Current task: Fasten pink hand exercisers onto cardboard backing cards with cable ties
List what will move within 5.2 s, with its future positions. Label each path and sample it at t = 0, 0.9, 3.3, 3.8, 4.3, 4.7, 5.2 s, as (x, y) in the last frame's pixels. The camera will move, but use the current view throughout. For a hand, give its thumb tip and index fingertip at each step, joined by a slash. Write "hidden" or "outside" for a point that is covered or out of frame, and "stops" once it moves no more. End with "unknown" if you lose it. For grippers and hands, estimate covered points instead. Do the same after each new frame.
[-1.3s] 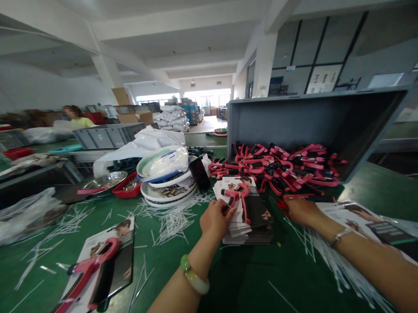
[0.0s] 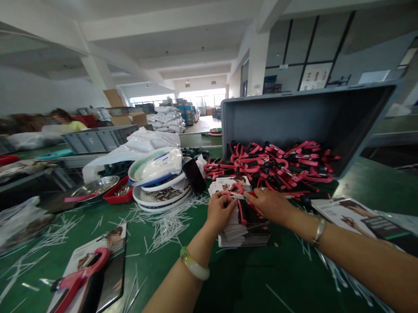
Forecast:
red-handled scissors: (251, 204) (255, 209) (284, 210) stops
pink hand exerciser: (239, 200) (235, 199) (67, 277) stops
printed backing card: (248, 216) (243, 218) (89, 267) stops
printed backing card: hidden hidden (240, 208) (239, 205) (236, 199) (248, 198) (238, 198)
white cable tie: hidden hidden hidden hidden (309, 198) (306, 197) (283, 190)
left hand: (234, 202)/(234, 206) (223, 205)/(220, 206) (224, 215)/(217, 217) (224, 205)/(215, 213) (222, 205)/(220, 203) (240, 209)/(233, 199) (233, 200)/(226, 196)
right hand: (257, 200)/(245, 194) (252, 222)/(248, 212) (310, 225)/(310, 228) (309, 228)/(310, 230) (316, 211)/(320, 219) (301, 201)/(303, 204) (262, 188)/(268, 191)

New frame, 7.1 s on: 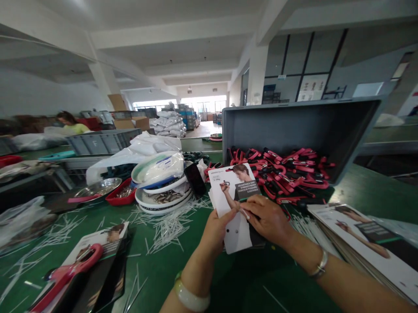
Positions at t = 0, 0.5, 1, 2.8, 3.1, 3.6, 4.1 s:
printed backing card: (238, 205) (237, 207) (216, 208) (238, 207) (239, 209) (237, 214) (236, 215)
white cable tie: (243, 211) (233, 205) (224, 199) hidden hidden (235, 213) hidden
left hand: (238, 210)/(236, 204) (223, 211)/(225, 204) (216, 210)/(218, 210) (228, 208)/(228, 202) (236, 210)/(235, 206) (230, 211)/(223, 201) (225, 217)/(217, 206)
right hand: (247, 210)/(239, 207) (230, 195)/(228, 202) (230, 205)/(223, 204) unknown

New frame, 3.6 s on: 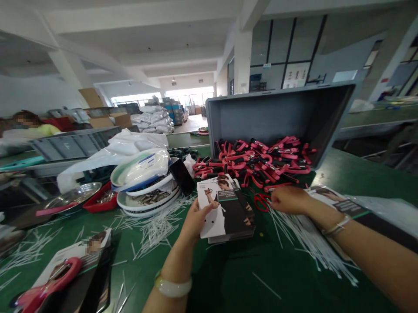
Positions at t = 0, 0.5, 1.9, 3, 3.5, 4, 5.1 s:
printed backing card: (224, 208) (224, 209) (216, 201) (225, 198) (221, 200) (223, 185) (212, 191)
white cable tie: hidden hidden (248, 195) (245, 193) (234, 205) (226, 197) (214, 196)
left hand: (216, 205)/(210, 196) (212, 212)/(205, 201) (222, 205)/(215, 200) (232, 213)/(227, 211) (222, 213)/(221, 211) (226, 191)/(227, 195) (212, 193)/(209, 193)
right hand: (268, 202)/(272, 206) (288, 213)/(291, 217) (235, 196)/(241, 198) (236, 203)/(239, 205) (244, 219)/(234, 206) (239, 201)/(236, 197) (236, 209)/(229, 199)

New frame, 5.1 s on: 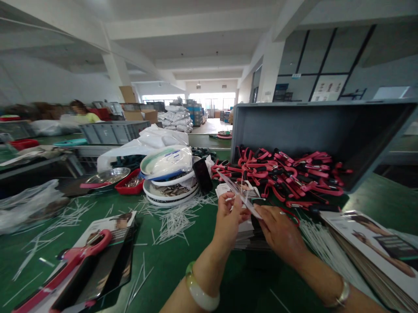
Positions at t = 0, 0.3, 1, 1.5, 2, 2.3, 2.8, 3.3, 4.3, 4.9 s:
printed backing card: (239, 195) (236, 203) (248, 211) stops
white cable tie: hidden hidden (245, 204) (245, 204) (245, 204) (245, 204) (245, 204) (245, 201) (244, 195) (246, 195)
white cable tie: (244, 200) (237, 212) (254, 218) stops
pink hand exerciser: hidden hidden hidden (283, 169) (232, 194) (244, 205) (249, 182) (241, 208) (246, 208) (247, 208)
left hand: (243, 196)/(235, 196) (236, 210)/(234, 213) (235, 217)/(230, 203) (236, 215)/(223, 197) (243, 204)/(246, 201) (257, 211)/(261, 222) (232, 212)/(215, 198) (229, 214)/(226, 204) (242, 194)/(247, 193) (243, 196)/(248, 195)
right hand: (261, 218)/(253, 206) (254, 224)/(243, 214) (300, 203)/(299, 204) (287, 170)/(286, 165) (260, 183)/(250, 188) (247, 209)/(251, 219) (252, 180)/(252, 183) (248, 203)/(243, 200) (245, 195)/(243, 200) (247, 197)/(245, 202)

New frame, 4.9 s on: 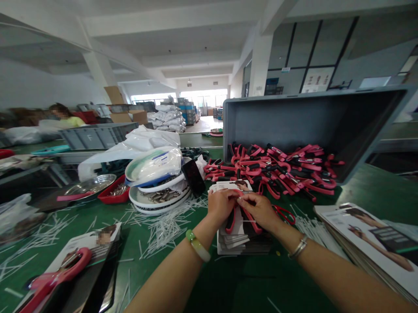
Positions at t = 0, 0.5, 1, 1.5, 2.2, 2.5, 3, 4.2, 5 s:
white cable tie: (248, 220) (248, 220) (248, 220) (248, 220) (240, 217) (237, 216) (231, 215) (229, 211) (229, 211)
left hand: (235, 197)/(241, 196) (234, 200)/(241, 194) (238, 194)/(240, 195) (233, 207)/(233, 198) (240, 200)/(237, 199) (242, 199)/(240, 196) (225, 215)/(224, 214) (225, 212)/(229, 209) (230, 214)/(233, 211)
right hand: (239, 199)/(238, 204) (236, 199)/(238, 205) (239, 198)/(234, 194) (238, 194)/(236, 198) (245, 208)/(244, 212) (250, 214)/(247, 218) (240, 217)/(239, 219) (233, 208)/(229, 209) (231, 212)/(227, 211)

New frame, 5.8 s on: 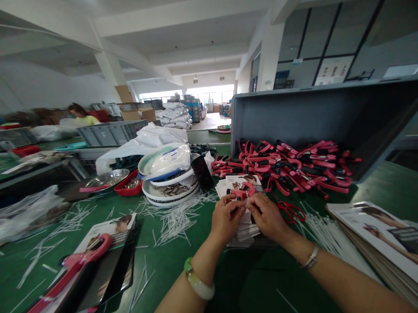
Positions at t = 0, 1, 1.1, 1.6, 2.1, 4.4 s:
red-handled scissors: (291, 212) (291, 212) (291, 212) (291, 212) (291, 212) (266, 204)
white cable tie: (245, 203) (242, 206) (245, 206) (246, 209) (250, 211) hidden
left hand: (242, 209)/(245, 205) (239, 209)/(234, 207) (242, 210)/(236, 208) (241, 210)/(237, 206) (244, 209)/(238, 208) (235, 191)/(234, 194)
right hand: (248, 204)/(249, 210) (246, 209)/(248, 215) (246, 207)/(249, 213) (254, 207)/(255, 214) (254, 214)/(256, 220) (271, 204)/(263, 201)

